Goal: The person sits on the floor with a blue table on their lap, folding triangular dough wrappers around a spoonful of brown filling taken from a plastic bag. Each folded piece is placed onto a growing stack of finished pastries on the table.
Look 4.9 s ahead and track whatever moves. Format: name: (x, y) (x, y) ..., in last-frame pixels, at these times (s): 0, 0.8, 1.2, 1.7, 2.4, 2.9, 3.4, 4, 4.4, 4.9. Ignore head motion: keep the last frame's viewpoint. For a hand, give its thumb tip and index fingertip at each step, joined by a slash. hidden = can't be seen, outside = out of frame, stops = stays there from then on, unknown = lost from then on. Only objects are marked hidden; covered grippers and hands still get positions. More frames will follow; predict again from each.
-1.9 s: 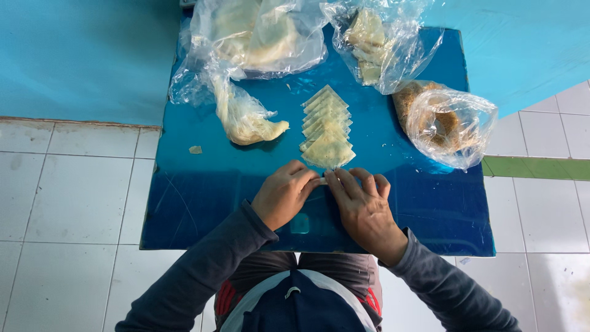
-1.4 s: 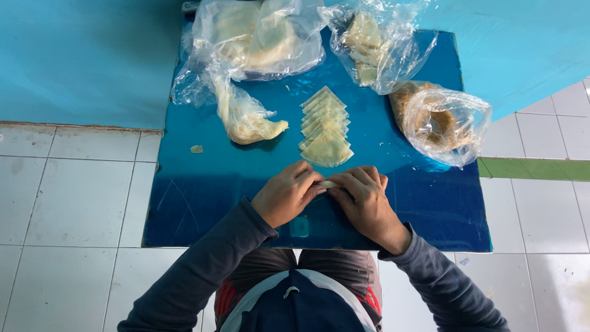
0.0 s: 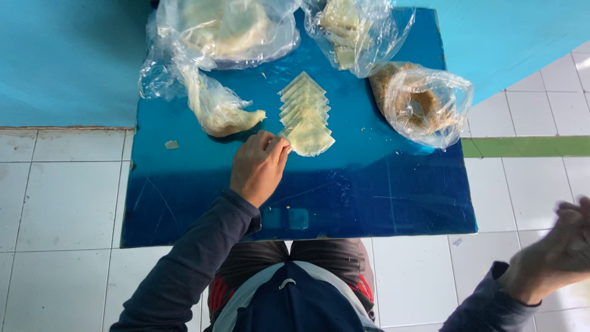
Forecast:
fan-shaped dough wrapper: (308, 138) (301, 129) (343, 115) (312, 170) (314, 174) (312, 175) (309, 179) stops
small clear plastic spoon: hidden hidden hidden hidden (429, 117) (422, 115) (429, 136) (327, 175) stops
left hand: (289, 148)/(284, 148) (283, 147)/(282, 136) (284, 149)/(283, 138) (300, 167)/(298, 159) (296, 175)/(292, 170) (295, 176)/(291, 171) (288, 180)/(287, 173) stops
right hand: (562, 214)/(567, 202) (303, 145)/(305, 139) (355, 106)/(350, 108) (330, 180)/(328, 170) (435, 122)/(439, 116) (434, 121)/(436, 117) (438, 152)/(436, 144) (337, 181)/(337, 176) (340, 183)/(338, 175) (344, 180)/(342, 175)

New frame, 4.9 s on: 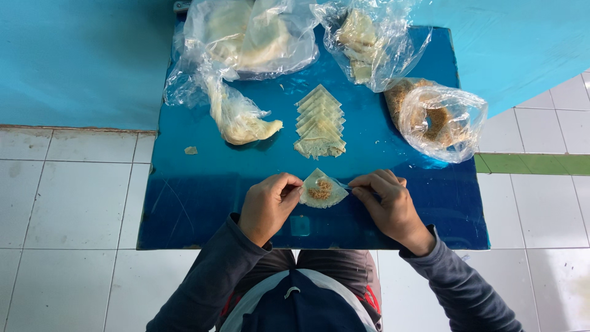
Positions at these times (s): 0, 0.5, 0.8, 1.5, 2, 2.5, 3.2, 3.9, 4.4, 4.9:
small clear plastic spoon: (339, 185) (338, 185) (435, 156) hidden hidden hidden hidden hidden hidden hidden
left hand: (302, 190)/(300, 186) (301, 191)/(298, 185) (301, 192)/(299, 183) (304, 194)/(305, 185) (310, 202)/(314, 191) (311, 202)/(315, 190) (317, 211)/(316, 194) (313, 201)/(315, 188) (314, 190)/(311, 183) (312, 188)/(308, 182)
right hand: (355, 192)/(354, 187) (356, 193)/(355, 187) (448, 167)/(446, 160) (345, 200)/(347, 187) (344, 195)/(344, 191) (332, 197)/(326, 188) (333, 214)/(323, 195) (324, 204)/(325, 186) (325, 186)/(325, 183) (320, 197)/(320, 189)

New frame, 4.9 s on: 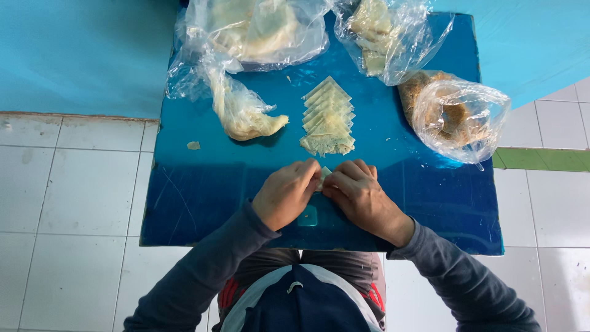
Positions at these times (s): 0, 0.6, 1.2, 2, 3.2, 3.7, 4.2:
left hand: (318, 184)/(314, 178) (319, 184)/(311, 177) (318, 181)/(313, 174) (318, 182)/(313, 173) (310, 170)/(306, 159) (303, 166)/(300, 155) (302, 161)/(299, 148)
right hand: (326, 195)/(326, 187) (325, 188)/(328, 181) (327, 181)/(326, 172) (341, 195)/(331, 170) (439, 231)/(436, 230) (484, 215)/(489, 210) (365, 183)/(365, 163)

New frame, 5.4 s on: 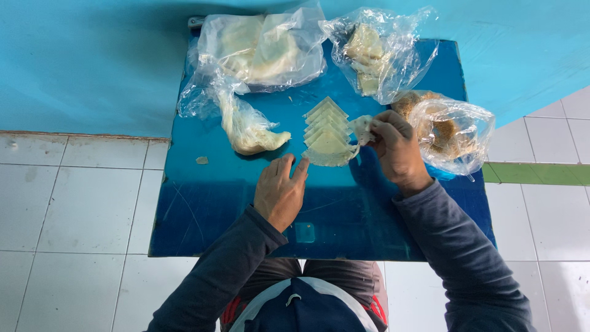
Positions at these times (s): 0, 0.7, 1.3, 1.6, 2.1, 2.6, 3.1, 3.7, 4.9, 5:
torn, ragged dough wrapper: (362, 132) (335, 195) stops
small clear plastic spoon: hidden hidden hidden (444, 153) (444, 152) (473, 159) (354, 195) (350, 195) hidden hidden
left hand: (306, 177)/(305, 158) (316, 191)/(317, 179) (317, 200)/(307, 199) (317, 202)/(306, 195) (314, 201)/(310, 196) (313, 200)/(309, 197) (314, 200)/(309, 196) (315, 201)/(311, 196) (319, 203)/(317, 196) (319, 204)/(317, 197)
right hand: (377, 124)/(371, 124) (360, 195)/(354, 186) (465, 164)/(469, 159) (447, 165)/(453, 160) (454, 161)/(456, 156) (489, 176)/(486, 168) (373, 202)/(372, 196) (369, 203)/(365, 195) (448, 168)/(456, 156) (413, 188)/(417, 172)

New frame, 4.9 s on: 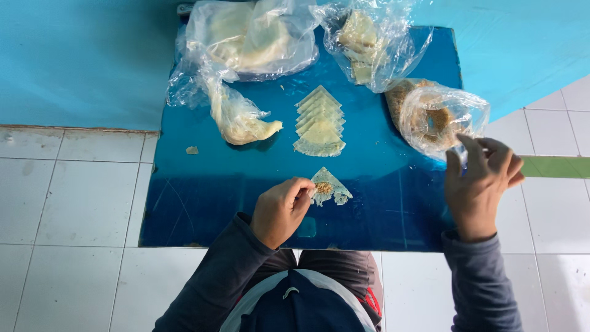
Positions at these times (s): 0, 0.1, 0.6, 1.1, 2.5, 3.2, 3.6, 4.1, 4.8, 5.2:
left hand: (312, 194)/(310, 187) (313, 194)/(311, 188) (315, 197)/(312, 183) (321, 196)/(324, 181) (322, 193)/(318, 185) (319, 182)/(317, 176) (322, 183)/(316, 177) (320, 191)/(317, 184) (322, 183)/(315, 177) (321, 180)/(314, 176)
right hand: (443, 158)/(451, 146) (407, 178)/(411, 162) (349, 196)/(349, 189) (343, 193)/(341, 187) (329, 205)/(328, 186) (327, 189)/(325, 181) stops

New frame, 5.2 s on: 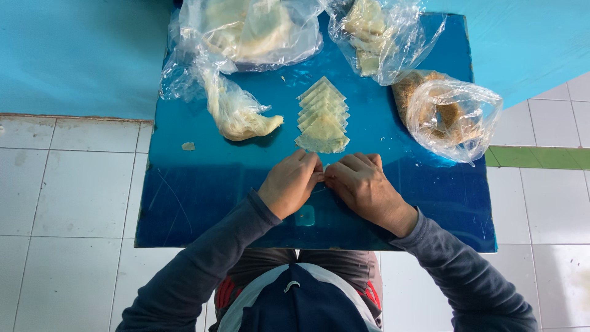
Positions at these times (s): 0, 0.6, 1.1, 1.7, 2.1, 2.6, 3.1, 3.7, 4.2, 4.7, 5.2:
torn, ragged dough wrapper: (324, 174) (323, 170) (322, 164) (328, 165) (355, 167) hidden hidden hidden hidden hidden hidden
fan-shaped dough wrapper: (323, 136) (323, 136) (323, 136) (323, 136) (323, 136) (323, 136) (323, 136) (323, 136) (321, 125) (386, 120) (328, 173)
left hand: (323, 175)/(316, 171) (321, 173)/(311, 169) (319, 174)/(317, 161) (324, 169)/(321, 161) (315, 156)/(316, 142) (308, 157)/(307, 142) (303, 151)/(299, 141) (299, 143)/(291, 142) (312, 141)/(307, 134) (311, 145)/(309, 133) (319, 168)/(311, 156)
right hand: (329, 183)/(330, 177) (331, 176)/(330, 169) (329, 179)/(325, 154) (333, 176)/(334, 161) (367, 180)/(366, 164) (444, 240)/(445, 240) (438, 223)/(439, 222) (421, 193)/(415, 183) (327, 133)/(333, 127) (387, 113)/(386, 110) (350, 184)/(352, 170)

